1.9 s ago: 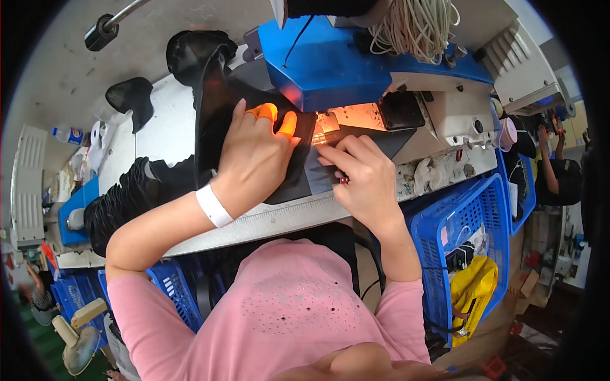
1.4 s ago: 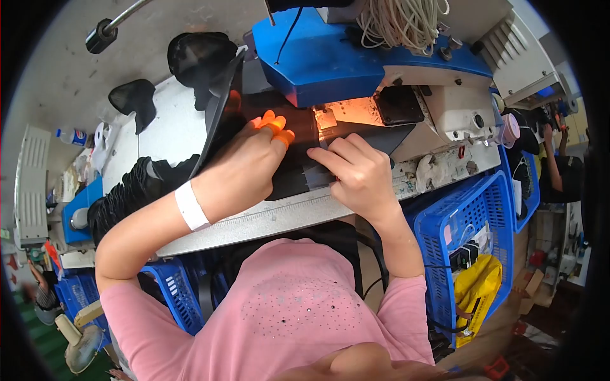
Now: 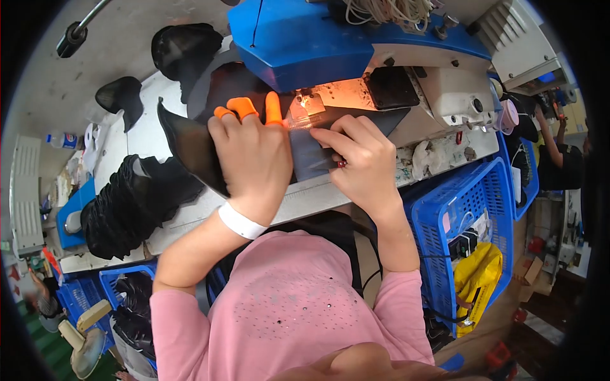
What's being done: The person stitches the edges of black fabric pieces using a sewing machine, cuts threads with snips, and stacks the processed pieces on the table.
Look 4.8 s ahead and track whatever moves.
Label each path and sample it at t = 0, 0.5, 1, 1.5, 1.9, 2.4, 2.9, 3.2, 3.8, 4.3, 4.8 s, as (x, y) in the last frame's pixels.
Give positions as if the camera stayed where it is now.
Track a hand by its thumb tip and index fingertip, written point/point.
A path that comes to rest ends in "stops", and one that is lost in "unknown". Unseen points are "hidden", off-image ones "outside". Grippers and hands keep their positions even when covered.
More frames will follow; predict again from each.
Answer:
red-handled thread snips: (338, 162) (336, 149) (298, 105) (288, 183) (281, 234) (297, 214) (292, 214) (289, 214) (284, 217) (280, 219) (294, 216)
black fabric piece: (214, 138) (204, 121) (200, 134) (193, 153) (245, 199) (259, 204) (254, 203) (255, 203) (252, 209) stops
left hand: (279, 129)/(261, 135) (273, 118)/(251, 96) (267, 139)/(245, 124) (251, 204)/(244, 168) (253, 237)/(260, 217) (260, 205)/(259, 199) (261, 204)/(259, 202) (257, 201)/(256, 202) (254, 199)/(254, 202) (252, 198)/(253, 202) (259, 221)/(259, 211)
right hand: (336, 154)/(319, 136) (325, 148)/(323, 124) (308, 118)/(312, 104) (287, 171)/(269, 155) (291, 231)/(271, 220) (280, 207)/(278, 200) (268, 204)/(272, 198) (265, 201)/(269, 197) (261, 201)/(263, 199) (260, 200)/(262, 199) (258, 217)/(264, 196)

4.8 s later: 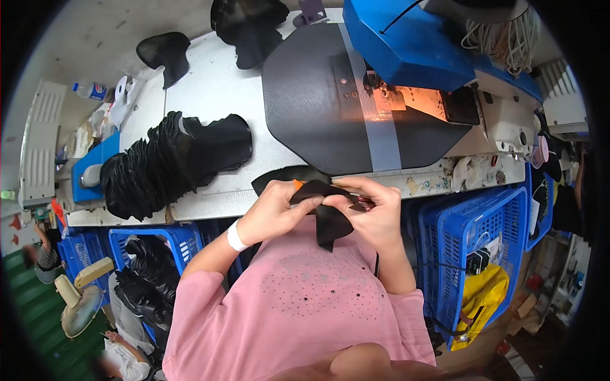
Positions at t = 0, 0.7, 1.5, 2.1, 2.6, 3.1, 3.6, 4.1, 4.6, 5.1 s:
red-handled thread snips: (361, 205) (366, 203) (392, 200) (407, 213) (481, 328) (469, 348) (467, 358) (470, 355) stops
black fabric piece: (315, 193) (317, 205) (214, 142) (220, 143) stops
left hand: (319, 203)/(318, 193) (299, 208)/(307, 199) (268, 164)/(253, 137) (291, 176)/(292, 159) (293, 179)/(294, 165) stops
right hand: (324, 199)/(334, 179) (337, 205)/(344, 196) (374, 184)/(354, 194) (403, 193)/(363, 197) (464, 356)/(434, 355) (457, 343)/(417, 357) (451, 358)/(423, 363) (450, 364)/(421, 364) (479, 360)/(449, 370) (452, 367)/(425, 364)

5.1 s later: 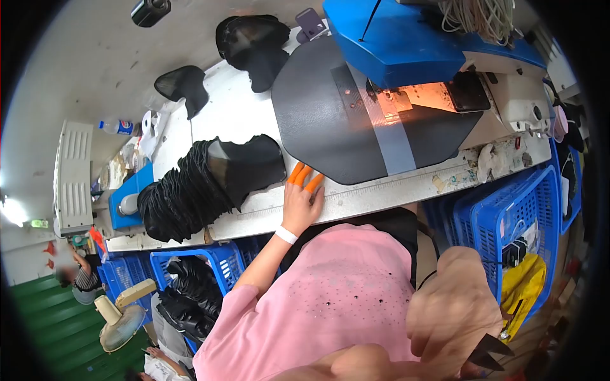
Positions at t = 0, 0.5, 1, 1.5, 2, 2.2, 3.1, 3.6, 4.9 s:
red-handled thread snips: (484, 355) (487, 364) (486, 365) (494, 353) (499, 343) (492, 300) (423, 160) (406, 144) (412, 140)
black fabric piece: (254, 49) (254, 49) (254, 49) (254, 49) (251, 48) (251, 46) (269, 92) (296, 90) (303, 38)
left hand: (321, 191)/(321, 177) (320, 190)/(321, 176) (321, 192)/(322, 177) (311, 177)/(309, 163) (273, 86)/(277, 68) (275, 80)/(275, 70) (342, 132)/(329, 121) (351, 154)/(368, 127) (347, 109)/(359, 94)
right hand: (467, 370)/(442, 366) (459, 379)/(431, 375) (468, 371)/(438, 372) (483, 377)/(471, 371) (469, 367)/(450, 364) (465, 332)/(448, 327) (415, 161)/(400, 133) (407, 149)/(397, 124) (415, 142)/(404, 118)

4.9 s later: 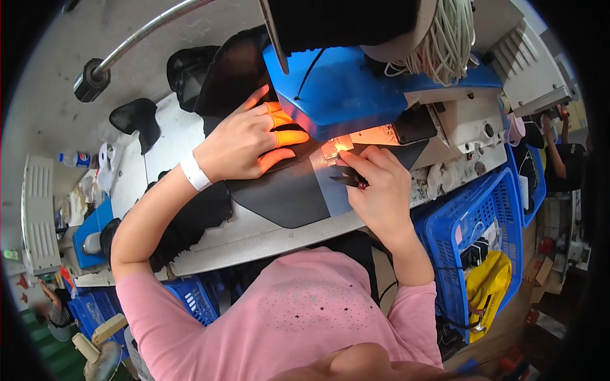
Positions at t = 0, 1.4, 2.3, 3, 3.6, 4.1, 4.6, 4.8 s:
red-handled thread snips: (354, 180) (351, 190) (351, 197) (351, 172) (325, 142) (334, 149) (342, 151) (340, 151)
black fabric piece: (243, 90) (250, 132) (233, 170) (231, 172) (222, 181) (204, 204) (184, 215) (187, 214)
left hand: (288, 154)/(300, 138) (278, 179)/(304, 152) (297, 159)/(291, 146) (294, 148)/(283, 121) (299, 180)/(279, 149) (238, 228)/(224, 193) (196, 198)/(183, 192) (195, 203)/(186, 191)
right hand: (356, 181)/(345, 160) (348, 184)/(334, 164) (358, 193)/(343, 175) (352, 182)/(351, 157) (335, 154)/(340, 147) (335, 156)/(341, 149) (337, 156)/(341, 145) (335, 154)/(340, 137)

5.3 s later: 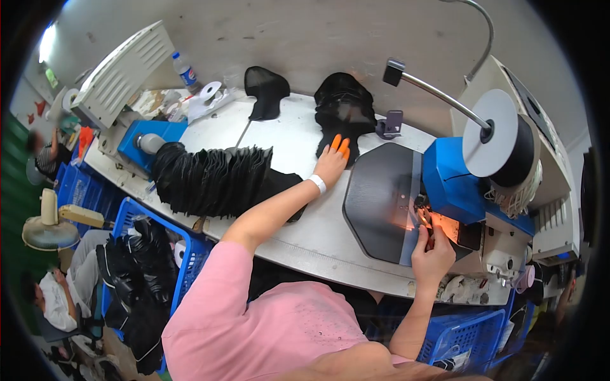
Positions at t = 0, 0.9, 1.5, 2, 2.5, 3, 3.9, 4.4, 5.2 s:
red-handled thread snips: (427, 227) (431, 242) (421, 241) (422, 232) (424, 234) (424, 250) (412, 256) (415, 247) (416, 255)
black fabric piece: (344, 112) (368, 160) (385, 177) (393, 163) (401, 152) (394, 151) (396, 185) (390, 164) (359, 195)
left hand: (337, 165)/(344, 153) (390, 218)/(391, 204) (391, 232)/(409, 219) (396, 218)/(413, 210) (402, 206)/(416, 200) (398, 206)/(404, 197) (385, 214)/(406, 215) (390, 208)/(416, 202) (398, 218)/(392, 214)
right hand: (424, 227)/(429, 223) (423, 242)/(426, 230) (421, 246)/(421, 230) (422, 233)/(424, 219) (424, 235)/(427, 220) (426, 252)/(427, 237) (416, 255)/(416, 237) (419, 248)/(419, 230) (418, 255)/(419, 237)

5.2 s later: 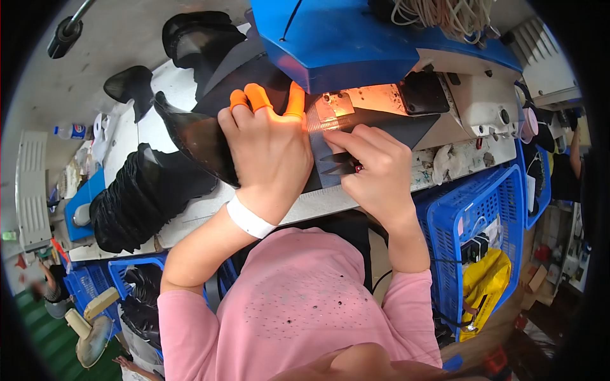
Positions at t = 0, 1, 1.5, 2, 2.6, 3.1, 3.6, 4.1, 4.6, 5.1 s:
red-handled thread snips: (343, 164) (324, 105) (336, 116) (333, 117) (338, 122) (354, 147) (343, 141) (333, 127) (346, 139) (348, 145)
black fabric piece: (214, 138) (203, 134) (154, 173) (187, 180) stops
black fabric piece: (202, 48) (202, 48) (202, 48) (202, 48) (193, 62) (213, 92) (224, 86) (228, 58) (227, 46) (225, 57)
left hand: (291, 128)/(279, 127) (287, 130)/(266, 112) (204, 187)/(200, 165) (225, 119)/(215, 96) (195, 92)/(189, 94) (307, 158)/(304, 142) (286, 154)/(310, 128) (287, 123)/(311, 105) (281, 114)/(294, 95) (286, 111)/(291, 95)
right hand: (350, 161)/(332, 139) (331, 119)/(339, 110) (329, 121)/(338, 107) (330, 120)/(333, 100) (328, 126)/(335, 108) (355, 155)/(339, 133) (345, 147)/(331, 117) (339, 128)/(331, 101) (351, 143)/(341, 122) (353, 150)/(342, 125)

